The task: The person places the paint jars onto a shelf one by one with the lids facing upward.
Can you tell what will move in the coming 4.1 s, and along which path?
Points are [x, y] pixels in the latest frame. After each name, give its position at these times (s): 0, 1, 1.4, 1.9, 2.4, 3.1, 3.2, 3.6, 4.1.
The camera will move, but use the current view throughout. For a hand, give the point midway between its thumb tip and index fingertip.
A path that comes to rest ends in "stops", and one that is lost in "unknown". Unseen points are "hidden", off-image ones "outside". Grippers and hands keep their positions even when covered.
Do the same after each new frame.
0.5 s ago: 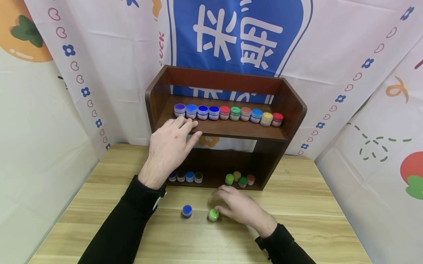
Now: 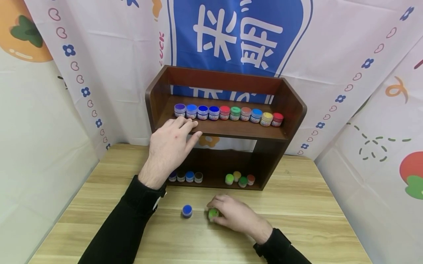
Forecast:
light green paint jar: [213, 214] [215, 200] [216, 191] [217, 183] [220, 180] stops
right hand: [204, 213] [206, 201] [207, 191] [208, 181] [211, 178] [212, 178] [211, 178] [202, 184] [192, 193]

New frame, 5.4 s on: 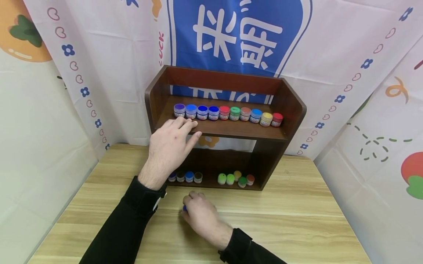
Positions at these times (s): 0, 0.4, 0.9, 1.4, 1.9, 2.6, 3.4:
dark blue paint jar: [186, 209] [189, 206] [199, 201] [205, 198] [210, 187] [210, 179] hidden
right hand: [179, 209] [183, 205] [190, 201] [197, 198] [202, 188] [203, 180] unknown

